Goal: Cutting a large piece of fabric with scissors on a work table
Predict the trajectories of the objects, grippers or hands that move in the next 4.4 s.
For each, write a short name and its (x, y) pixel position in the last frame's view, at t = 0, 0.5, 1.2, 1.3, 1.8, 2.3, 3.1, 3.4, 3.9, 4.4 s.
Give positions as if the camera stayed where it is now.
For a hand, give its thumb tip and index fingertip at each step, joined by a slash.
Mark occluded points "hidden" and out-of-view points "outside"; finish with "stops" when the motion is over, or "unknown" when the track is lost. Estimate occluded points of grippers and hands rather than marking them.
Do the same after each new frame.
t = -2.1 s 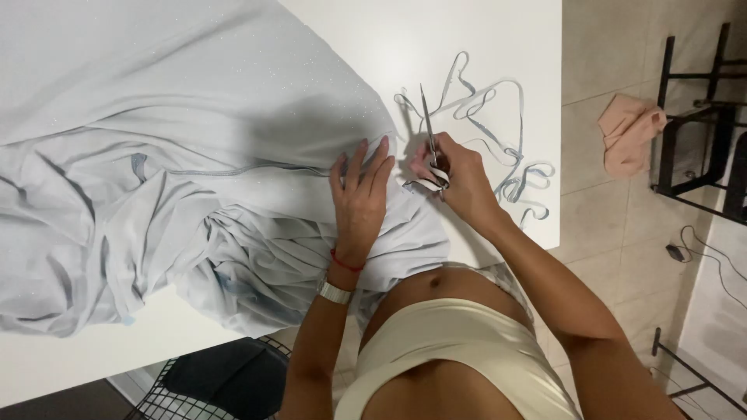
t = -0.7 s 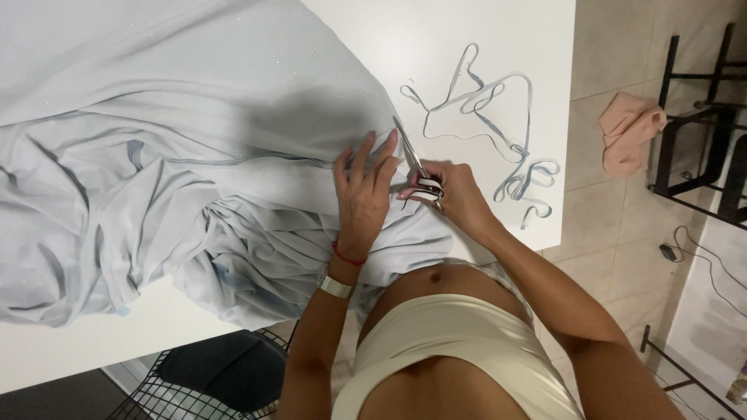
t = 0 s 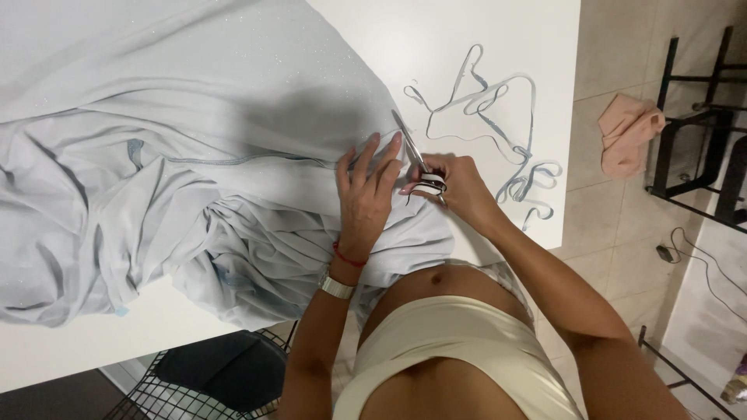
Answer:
metal tailor's scissors: (421, 167) (424, 168) (423, 163) (424, 164) (425, 162) (424, 160) (421, 157) (422, 157) (421, 153) (419, 150)
left hand: (398, 166)/(400, 164) (400, 167)/(401, 164) (398, 166)/(401, 165) (400, 167)/(401, 166) (425, 176)/(423, 138) (426, 180)/(427, 139) (428, 184)/(425, 147) (428, 185)/(424, 150) (429, 188)/(420, 160) (432, 192)/(418, 173)
right hand: (398, 198)/(407, 184) (397, 198)/(409, 189) (400, 195)/(413, 186) (402, 191)/(415, 183) (411, 195)/(419, 188) (407, 190)/(423, 185) (403, 186)/(418, 178) (405, 184)/(416, 177) (399, 188)/(406, 172) (402, 184)/(411, 170)

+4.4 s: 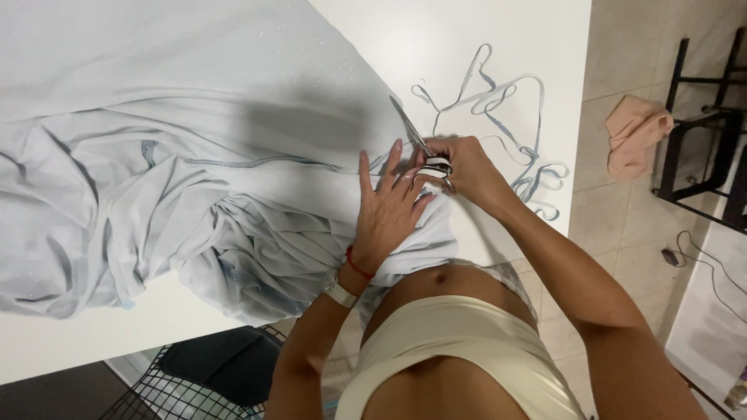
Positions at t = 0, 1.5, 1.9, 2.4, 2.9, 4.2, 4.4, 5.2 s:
metal tailor's scissors: (426, 149) (421, 141) (418, 138) (416, 136) (419, 138) (411, 128) (405, 122) (399, 114)
left hand: (438, 192)/(425, 173) (438, 197)/(434, 168) (437, 202)/(436, 170) stops
right hand: (409, 184)/(417, 170) (404, 171)/(417, 163) (396, 171)/(412, 163) (397, 168)/(413, 161) (400, 166)/(414, 161) (398, 166)/(408, 155) (385, 165)/(401, 152) (382, 153)/(395, 144)

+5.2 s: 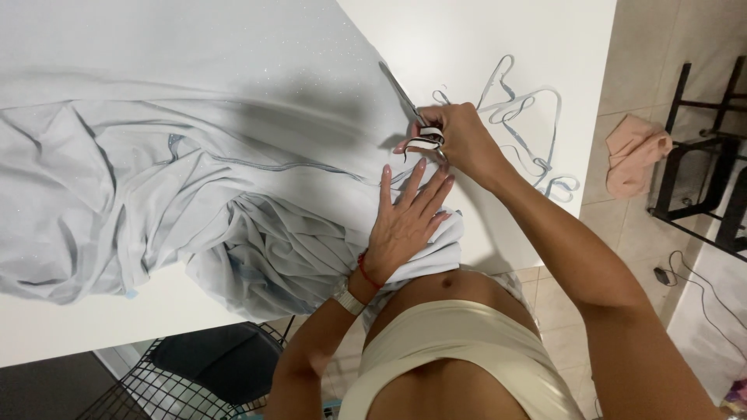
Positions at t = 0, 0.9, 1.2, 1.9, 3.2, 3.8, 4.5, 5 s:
metal tailor's scissors: (419, 119) (418, 116) (413, 110) (426, 120) (503, 174) (486, 92) (407, 212) (406, 214)
large pale blue fabric: (223, 150) (223, 152) (222, 149) (222, 150) (165, 139) (165, 139) (169, 128) (171, 107)
long thin blue fabric strip: (516, 124) (516, 124) (516, 124) (516, 124) (502, 107) outside (460, 11) (460, 11)
left hand: (450, 210)/(456, 177) (451, 211)/(456, 177) (451, 211)/(456, 178) (450, 210)/(459, 178) (356, 269)/(363, 253) (333, 310)/(332, 274) (322, 151)/(308, 127) (323, 158)/(307, 130)
right hand: (400, 156)/(413, 148) (396, 151)/(410, 144) (394, 141)/(408, 134) (403, 158)/(416, 145) (475, 195)/(513, 145) (449, 88)/(478, 70) (407, 218)/(407, 194) (400, 217)/(413, 206)

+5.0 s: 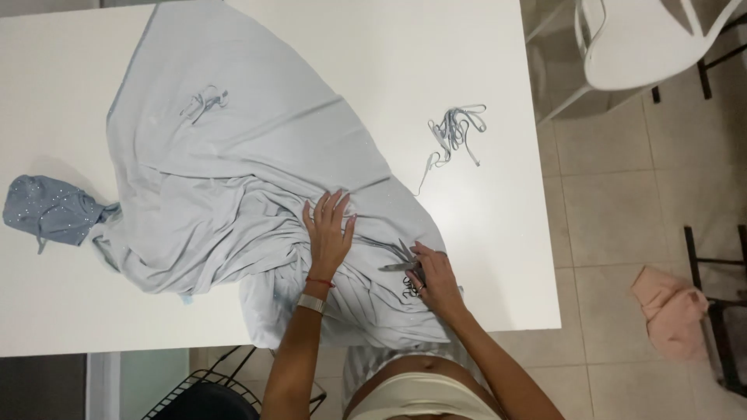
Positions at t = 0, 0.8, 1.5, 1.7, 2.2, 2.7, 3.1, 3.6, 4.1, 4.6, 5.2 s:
metal tailor's scissors: (411, 268) (462, 265) (426, 259) (426, 262) (426, 264) (425, 262) (427, 263) (423, 257) (427, 262) (431, 267) (424, 257)
large pale blue fabric: (268, 187) (280, 206) (290, 216) (290, 218) (293, 223) stops
left hand: (355, 215)/(348, 197) (418, 269)/(419, 252) (406, 263)/(412, 261) (405, 266)/(410, 265) (405, 271)/(411, 270) (404, 271)/(411, 270) (404, 269)/(410, 268) (406, 272)/(412, 269) (406, 275)/(413, 273) (407, 269)/(411, 269) (407, 276)/(412, 276)
right hand: (406, 271)/(416, 262) (443, 277)/(451, 263) (409, 275)/(427, 270) (411, 277)/(424, 271) (412, 281)/(423, 279) (407, 278)/(418, 276) (412, 280)/(421, 277) (404, 273)/(416, 268) (411, 280)/(426, 280) (421, 280)/(431, 280) (409, 272)/(425, 272)

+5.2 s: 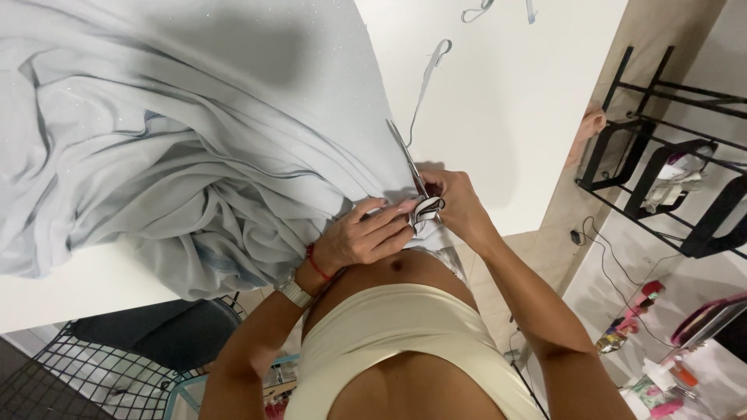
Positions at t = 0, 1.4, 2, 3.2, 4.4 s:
metal tailor's scissors: (418, 181) (417, 177) (412, 168) (409, 158) (407, 150)
right hand: (399, 208)/(418, 201) (392, 203)/(419, 198) (389, 198)/(415, 192) (381, 193)/(405, 182) (380, 187)/(409, 181)

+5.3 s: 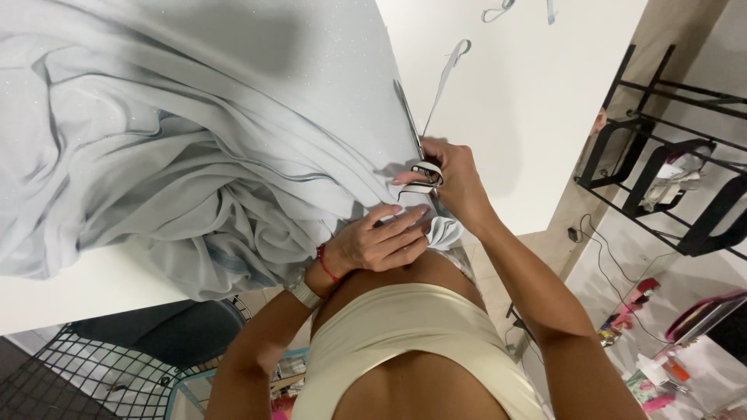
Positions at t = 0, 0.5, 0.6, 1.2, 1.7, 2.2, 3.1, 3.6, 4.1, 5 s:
metal tailor's scissors: (419, 146) (420, 146) (418, 142) (420, 140) (417, 129) (420, 132) (417, 125) (416, 118) (417, 120) (515, 163)
large pale blue fabric: (204, 133) (206, 134) (206, 134) (205, 135) (204, 134) (204, 135) (200, 133) (199, 134) (189, 132) (189, 118)
left hand: (420, 251)/(432, 240) (422, 249)/(429, 241) (423, 248)/(430, 241) (424, 249)/(429, 242) (425, 250)/(428, 244) (424, 248)/(427, 244) (423, 251)/(429, 245) (423, 250)/(429, 245) (401, 194)/(403, 181) (394, 151)/(393, 150)
right hand: (393, 182)/(419, 176) (393, 180)/(416, 173) (393, 176)/(416, 170) (392, 177)/(413, 170) (389, 166)/(414, 157) (399, 165)/(420, 162) (397, 158)/(422, 155) (390, 150)/(416, 148) (387, 156)/(411, 154) (488, 190)/(494, 174)

